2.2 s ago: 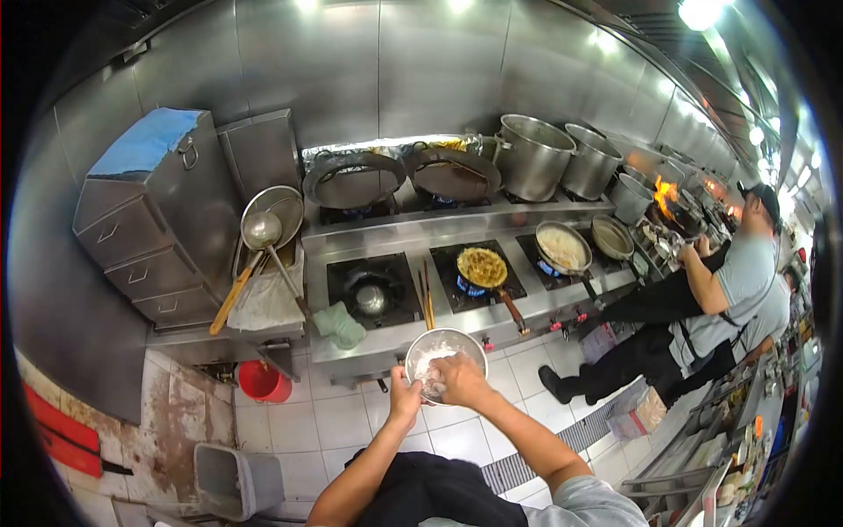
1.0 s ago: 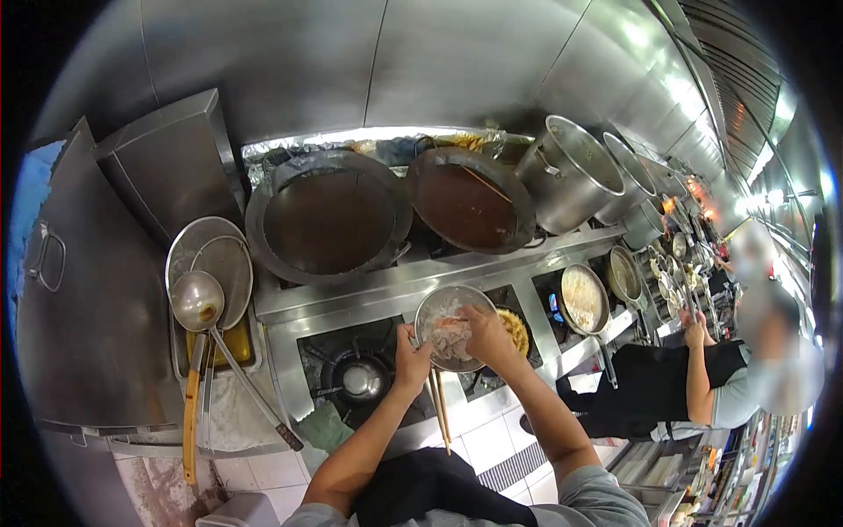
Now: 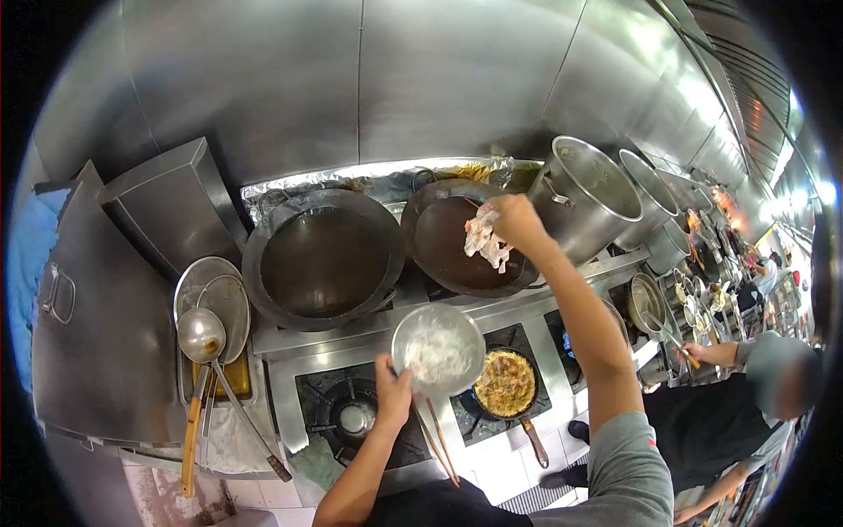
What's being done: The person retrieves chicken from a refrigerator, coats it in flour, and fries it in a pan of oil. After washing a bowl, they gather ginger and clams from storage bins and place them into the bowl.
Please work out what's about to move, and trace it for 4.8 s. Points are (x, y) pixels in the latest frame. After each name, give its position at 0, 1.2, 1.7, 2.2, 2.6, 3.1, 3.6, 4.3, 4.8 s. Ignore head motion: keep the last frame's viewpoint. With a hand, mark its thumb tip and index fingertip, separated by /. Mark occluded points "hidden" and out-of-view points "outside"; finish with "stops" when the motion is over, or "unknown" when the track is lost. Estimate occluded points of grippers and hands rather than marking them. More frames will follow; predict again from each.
steel mixing bowl: (437, 349) (446, 376) (429, 385) (429, 365) (452, 332) (444, 342) (411, 396) (422, 387) (415, 399)
handful of floured chicken: (486, 241) (476, 263) (476, 263) (476, 263) (476, 263) (476, 263) hidden hidden hidden
handful of floured chicken: hidden (433, 381) (411, 393) (412, 374) (448, 321) (474, 227) (460, 256) (454, 265) (454, 265)
left hand: (410, 368)/(397, 360) (417, 397)/(406, 389) (402, 403)/(388, 396) (402, 383)/(387, 376) (424, 348)/(410, 341) (414, 360)/(402, 352) (383, 418)/(370, 408) (387, 413)/(376, 405) (390, 424)/(377, 417)
right hand: (499, 219)/(486, 209) (451, 395)/(445, 373) (430, 395)/(416, 377) (425, 378)/(411, 361) (465, 316)/(447, 303) (483, 218)/(475, 209) (467, 243)/(458, 237) (407, 418)/(395, 403) (444, 349)/(443, 336)

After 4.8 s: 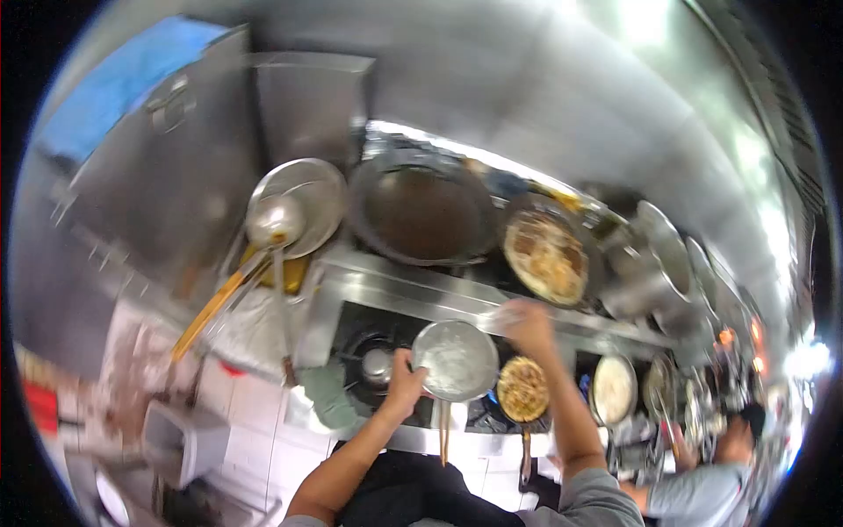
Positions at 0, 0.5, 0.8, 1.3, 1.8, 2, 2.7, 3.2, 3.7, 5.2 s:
steel mixing bowl: (454, 360) (299, 506) outside hidden hidden hidden outside outside outside outside

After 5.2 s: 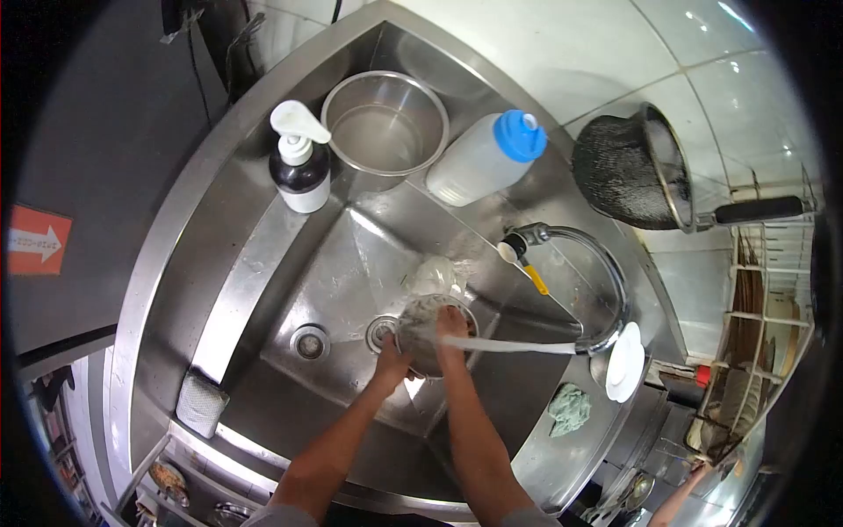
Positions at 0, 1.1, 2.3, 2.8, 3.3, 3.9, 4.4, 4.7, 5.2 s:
steel mixing bowl: (432, 335) (459, 333) hidden hidden hidden hidden hidden hidden hidden
left hand: (411, 348)/(400, 337) (433, 341)/(426, 328) unknown
right hand: (433, 312)/(435, 305) (474, 336)/(468, 321) unknown

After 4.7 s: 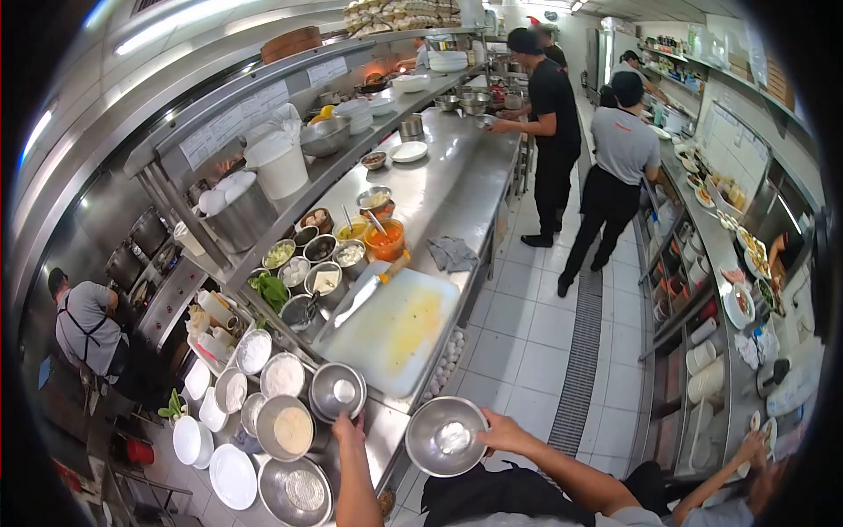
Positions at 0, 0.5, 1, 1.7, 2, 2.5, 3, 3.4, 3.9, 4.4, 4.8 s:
steel mixing bowl: (447, 436) (377, 423) (346, 407) hidden hidden hidden hidden hidden hidden hidden hidden
left hand: (346, 409)/(346, 408) (341, 421)/(329, 416) (339, 422)/(328, 439) outside unknown
right hand: (479, 435)/(476, 414) (394, 413)/(391, 402) (382, 408)/(376, 398) outside unknown

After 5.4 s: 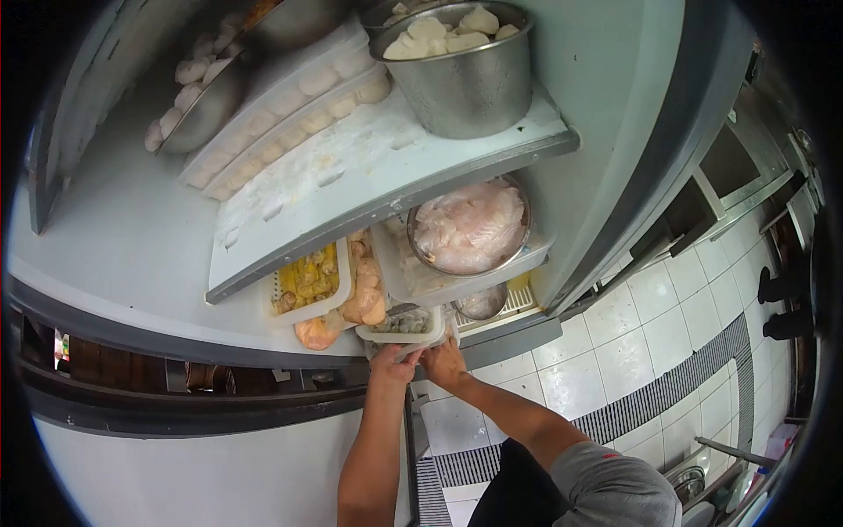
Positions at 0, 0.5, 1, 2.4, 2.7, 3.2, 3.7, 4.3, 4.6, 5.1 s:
clear plastic bag of raw chicken: hidden (449, 330) (506, 424) hidden hidden hidden hidden hidden hidden hidden
left hand: (393, 339)/(397, 331) (392, 339)/(397, 328) (402, 341)/(406, 337) outside unknown
right hand: (421, 363)/(418, 336) (439, 351)/(440, 343) (518, 433)/(519, 427) unknown

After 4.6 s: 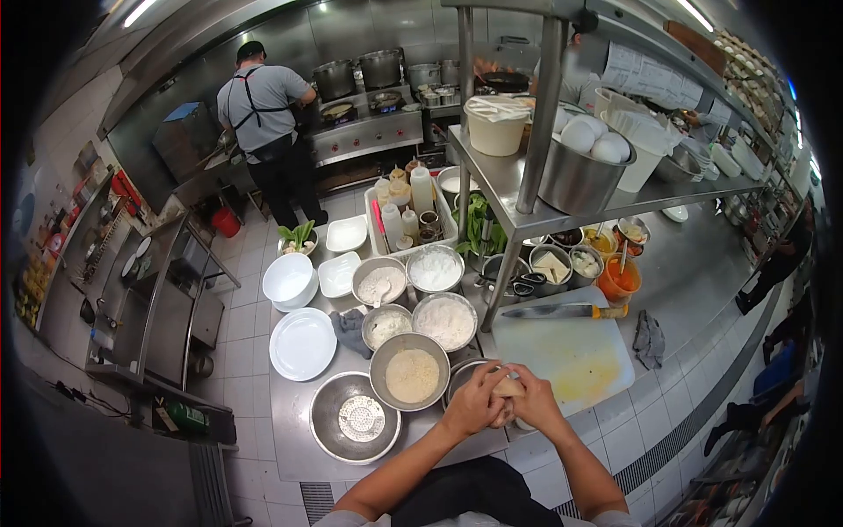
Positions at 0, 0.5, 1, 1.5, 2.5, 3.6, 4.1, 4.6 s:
clear plastic bag of raw chicken: (506, 395) (500, 388) (473, 404) (465, 416) (449, 429) (439, 312) (437, 308) (425, 302)
handful of raw chicken pieces: hidden hidden hidden (481, 344) (439, 325) (482, 384) stops
left hand: (496, 394)/(505, 367) (480, 370)/(493, 367) (464, 382)/(480, 383) (456, 396)/(469, 397) (444, 415)/(451, 411) (426, 323)/(424, 301) (426, 298)/(430, 299) (402, 292)/(411, 289)
right hand: (512, 391)/(507, 374) (514, 382)/(507, 366) (491, 411)/(471, 391) (479, 335)/(475, 332) (446, 331)/(440, 323) (443, 324)/(442, 303) (444, 314)/(446, 308) (465, 311)/(463, 309)

